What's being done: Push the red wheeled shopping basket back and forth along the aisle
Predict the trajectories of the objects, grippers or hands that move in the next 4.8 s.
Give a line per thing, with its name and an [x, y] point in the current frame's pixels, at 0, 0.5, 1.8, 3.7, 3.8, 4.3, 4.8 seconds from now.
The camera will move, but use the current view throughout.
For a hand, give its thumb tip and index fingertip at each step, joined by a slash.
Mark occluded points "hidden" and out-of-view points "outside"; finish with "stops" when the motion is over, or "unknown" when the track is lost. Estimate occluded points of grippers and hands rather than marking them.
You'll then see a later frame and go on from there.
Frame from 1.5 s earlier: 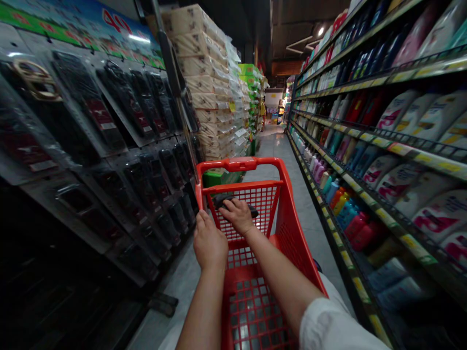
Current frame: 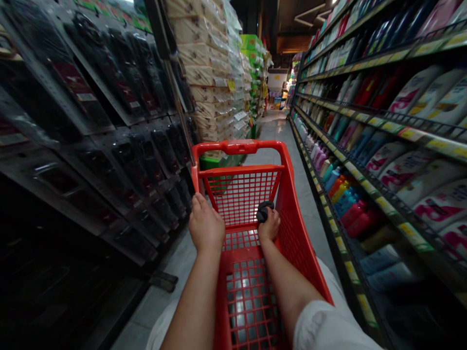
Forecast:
red wheeled shopping basket: [252, 238] [252, 238] [252, 248] [224, 232] [221, 228] [216, 213] [225, 208]
dark gray and yellow cleaning cloth: [264, 211] [239, 242] hidden [276, 184] [276, 177] [292, 159] [314, 161]
left hand: [211, 209]/[198, 194] [211, 210]/[196, 194] [204, 209]/[192, 193] [274, 220]/[271, 222] [269, 219]/[266, 221] [232, 222]/[232, 230] [249, 213]/[238, 228]
right hand: [269, 222]/[267, 209] [219, 235]/[215, 236] unknown

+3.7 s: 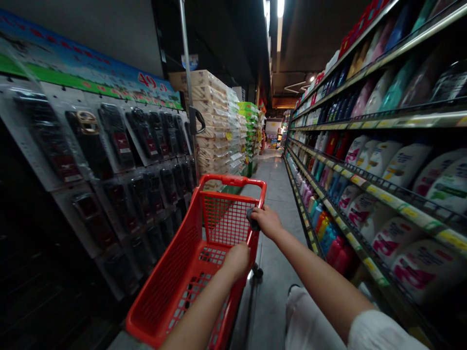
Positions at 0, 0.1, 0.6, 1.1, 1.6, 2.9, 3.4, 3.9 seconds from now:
red wheeled shopping basket: [206, 258] [204, 254] [202, 240] [209, 236] [206, 235] [212, 232] [214, 229] [223, 228]
dark gray and yellow cleaning cloth: [253, 218] [254, 212] [265, 198] [281, 200] [273, 192] [275, 205] [272, 203] [278, 204]
left hand: [248, 249]/[248, 252] [244, 247]/[243, 251] [213, 248]/[213, 256] [227, 242]/[218, 255] [229, 240]/[221, 255] [236, 237]/[230, 252] [235, 232]/[229, 248] [243, 227]/[238, 241]
right hand: [255, 218]/[252, 219] [255, 212]/[252, 213] [266, 200]/[259, 199] [285, 208]/[276, 200] [269, 191]/[267, 185] [271, 217]/[271, 201] [273, 219]/[265, 203] [275, 220]/[280, 197]

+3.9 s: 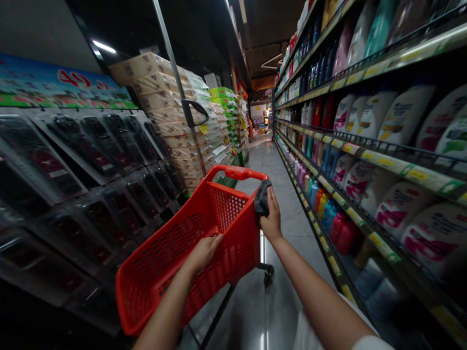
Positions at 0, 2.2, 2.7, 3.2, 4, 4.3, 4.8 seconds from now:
red wheeled shopping basket: [200, 243] [214, 235] [206, 241] stops
dark gray and yellow cleaning cloth: [262, 198] [242, 279] [259, 205] [253, 205] [257, 211] [249, 226] [245, 241]
left hand: [224, 236]/[222, 252] [240, 228]/[230, 242] [230, 231]/[224, 248] [225, 227]/[231, 247] [217, 224]/[239, 241] stops
right hand: [263, 218]/[263, 190] [245, 263]/[247, 254] [255, 211]/[264, 194] [259, 224]/[247, 201] [262, 226]/[255, 206] [255, 241]/[244, 220] [256, 254]/[241, 232]

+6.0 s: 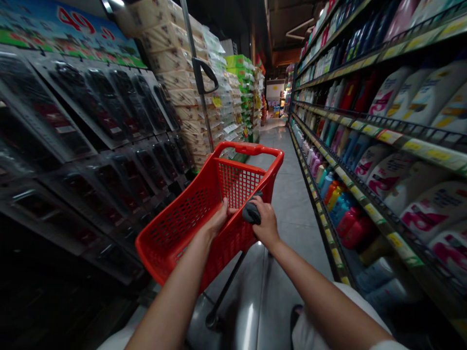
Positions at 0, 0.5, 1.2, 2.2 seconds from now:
dark gray and yellow cleaning cloth: [252, 211] [233, 239] [238, 216] [255, 216]
left hand: [228, 197]/[251, 213] [225, 195]/[247, 211] [217, 195]/[241, 216] [233, 214]/[240, 215]
right hand: [256, 225]/[246, 205] [241, 244]/[228, 228] [244, 226]/[229, 216] [253, 219]/[261, 203]

